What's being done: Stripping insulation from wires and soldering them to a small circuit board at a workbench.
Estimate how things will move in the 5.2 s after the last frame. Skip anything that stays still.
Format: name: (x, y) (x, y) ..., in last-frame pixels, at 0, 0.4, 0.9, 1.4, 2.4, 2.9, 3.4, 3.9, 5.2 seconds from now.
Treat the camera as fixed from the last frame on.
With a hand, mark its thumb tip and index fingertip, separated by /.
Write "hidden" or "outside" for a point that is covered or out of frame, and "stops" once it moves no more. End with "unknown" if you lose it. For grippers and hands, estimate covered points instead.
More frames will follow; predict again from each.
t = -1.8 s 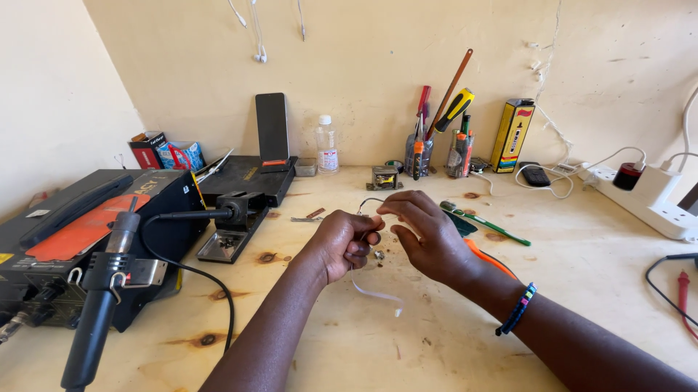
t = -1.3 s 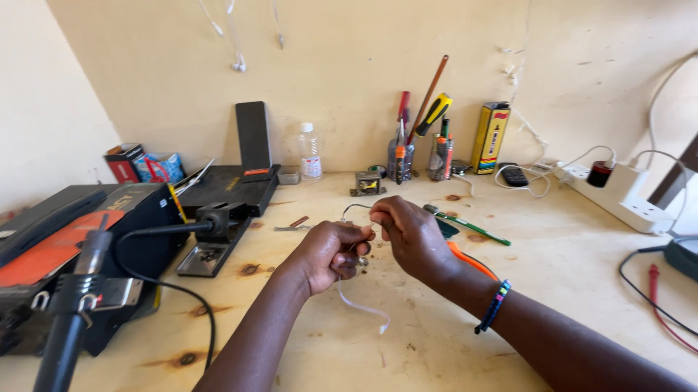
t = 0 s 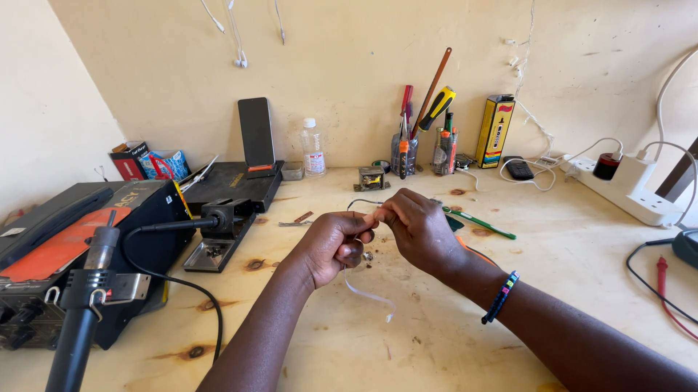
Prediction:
white wire with plug connector: (354, 290) (353, 287) (349, 286) (354, 284) (325, 264) stops
left hand: (374, 219)/(372, 223) (375, 217)/(373, 223) (364, 219)/(363, 222) (368, 216)/(368, 220) (350, 214)/(350, 218) stops
right hand: (375, 209)/(383, 217) (378, 201)/(388, 229) (380, 218)/(369, 206) (371, 207)/(375, 211) (382, 214)/(374, 201) (358, 213)/(356, 214) (360, 202)/(367, 219) (375, 192)/(370, 225) (375, 196)/(377, 221)

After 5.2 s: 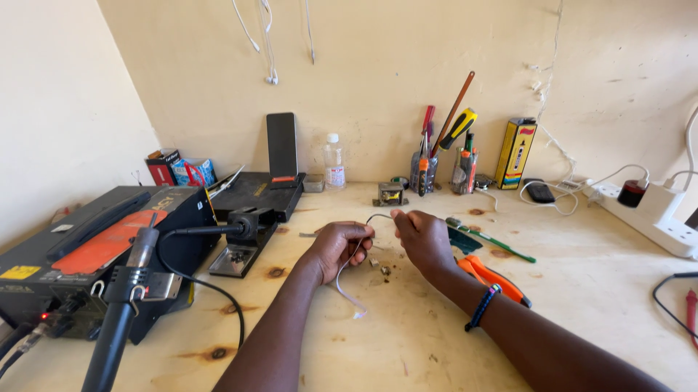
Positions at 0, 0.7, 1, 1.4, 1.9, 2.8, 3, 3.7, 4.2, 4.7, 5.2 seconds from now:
white wire with plug connector: (338, 278) (337, 280) (335, 279) (331, 277) (327, 275) (325, 275) (320, 272) (340, 299) stops
metal nail clipper: (306, 234) (306, 234) (306, 234) (306, 234) (306, 234) (306, 234) (306, 234) (306, 234) (306, 234) (333, 241) (389, 209)
left hand: (373, 230)/(374, 234) (373, 232)/(376, 235) (374, 231)/(377, 234) (369, 228)/(370, 232) (374, 235)/(372, 230) (370, 229)/(368, 232) (357, 209)/(355, 229) (342, 221)/(341, 234) (313, 213)/(321, 210) (326, 240)/(332, 240) (379, 219)/(383, 216)
right hand: (396, 212)/(397, 236) (382, 229)/(378, 224) (380, 223)/(379, 229) (394, 215)/(393, 224) (395, 219)/(384, 224) (390, 231)/(387, 231) (401, 227)/(396, 228) (419, 239)/(409, 240) (409, 244)/(397, 248) (408, 249)/(395, 251) (402, 225)/(402, 206)

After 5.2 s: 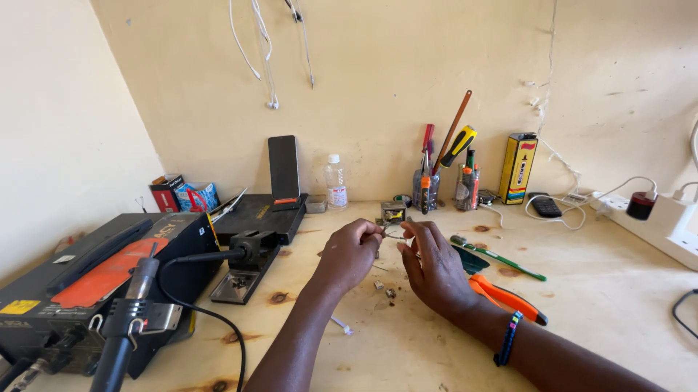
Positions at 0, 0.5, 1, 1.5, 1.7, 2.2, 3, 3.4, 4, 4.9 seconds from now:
metal nail clipper: (384, 233) (382, 255) (391, 239) (393, 246) (390, 245) (389, 246) (393, 252) (397, 252) (396, 243) (385, 247)
left hand: (380, 239)/(384, 235) (388, 243)/(394, 242) (394, 243)/(396, 245) (395, 256)/(398, 250) (392, 254)/(399, 251) (389, 252)/(397, 244) (397, 262)/(397, 245) (398, 263)/(393, 244) (397, 260)/(399, 235) (389, 257)/(393, 243)
right hand: (404, 244)/(403, 225) (404, 246)/(404, 248) (405, 243)/(404, 244) (407, 248)/(404, 249) (407, 248)/(405, 248) (408, 249)/(404, 249) (410, 246)/(405, 246) (409, 245)/(403, 241) (400, 248)/(398, 251) (398, 255)/(399, 257)

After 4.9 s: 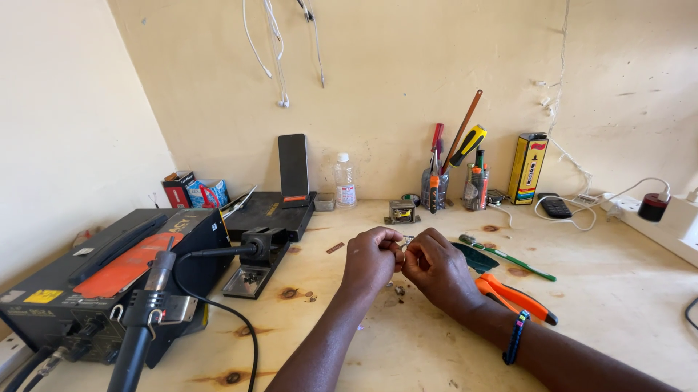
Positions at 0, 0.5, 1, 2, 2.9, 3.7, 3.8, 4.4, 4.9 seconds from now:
left hand: (399, 254)/(404, 240) (400, 252)/(402, 243) (391, 244)/(394, 238) (414, 254)/(416, 246) (406, 248)/(413, 251) (395, 246)/(402, 243) (393, 247)/(401, 243) (397, 243)/(409, 240) (390, 242)/(401, 238)
right hand: (408, 252)/(410, 254) (410, 255)/(409, 256) (413, 260)/(410, 256) (415, 247)/(414, 247) (417, 251)/(415, 252) (413, 267)/(407, 250) (413, 268)/(403, 241) (406, 264)/(392, 235) (408, 262)/(410, 265)

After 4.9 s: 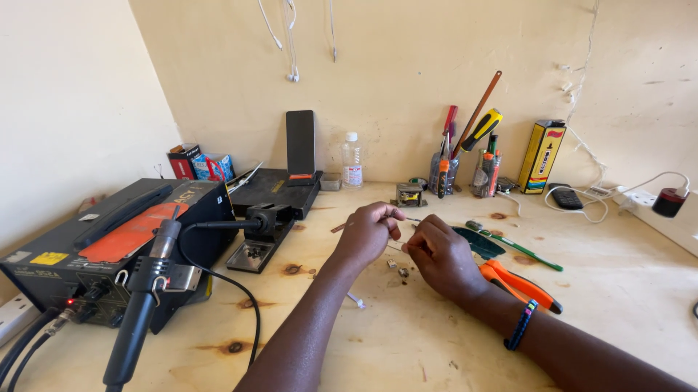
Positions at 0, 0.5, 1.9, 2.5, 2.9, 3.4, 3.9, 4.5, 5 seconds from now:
white wire with plug connector: (354, 298) (354, 298) (337, 295) (343, 297) (344, 296) (342, 293) (346, 293) (361, 260) (347, 289)
left hand: (394, 224)/(405, 220) (397, 227)/(399, 225) (381, 241)/(384, 238) (401, 251)/(400, 245) (391, 244)/(389, 240) (394, 243)/(394, 242) (388, 240)/(388, 244) (383, 226)/(383, 232) (385, 234)/(384, 231)
right hand: (411, 244)/(413, 247) (415, 233)/(418, 236) (413, 246)/(411, 241) (410, 243)/(405, 242) (418, 233)/(408, 237) (407, 249)/(405, 245) (415, 242)/(412, 241) (500, 227)/(490, 226) (477, 229)/(473, 228)

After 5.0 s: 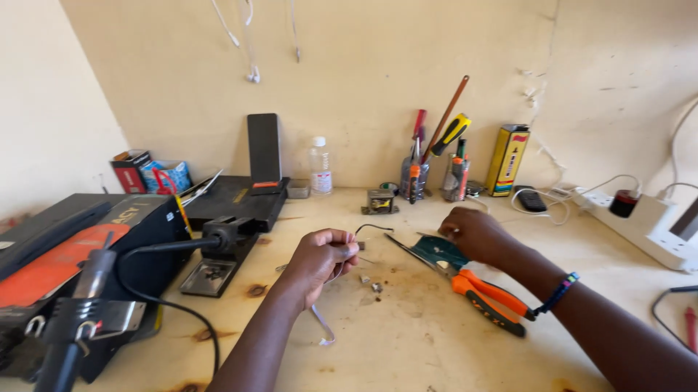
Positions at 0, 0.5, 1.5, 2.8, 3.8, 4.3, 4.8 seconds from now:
white wire with plug connector: (316, 310) (307, 312) (287, 301) (304, 297) (307, 305) stops
bent piece of solder wire: hidden hidden hidden (449, 212) (394, 254) (375, 256) (374, 256)
left hand: (356, 246)/(355, 242) (358, 254)/(355, 245) (329, 250)/(329, 244) (343, 241)/(344, 241) (348, 246)/(345, 235) (348, 242)/(344, 233) (351, 246)/(349, 235)
right hand: (449, 235)/(445, 233) (371, 252)/(369, 248) (415, 223)/(412, 219) (446, 204)/(448, 205) (388, 246)/(379, 236) (379, 274)/(366, 251) (382, 275)/(369, 257)

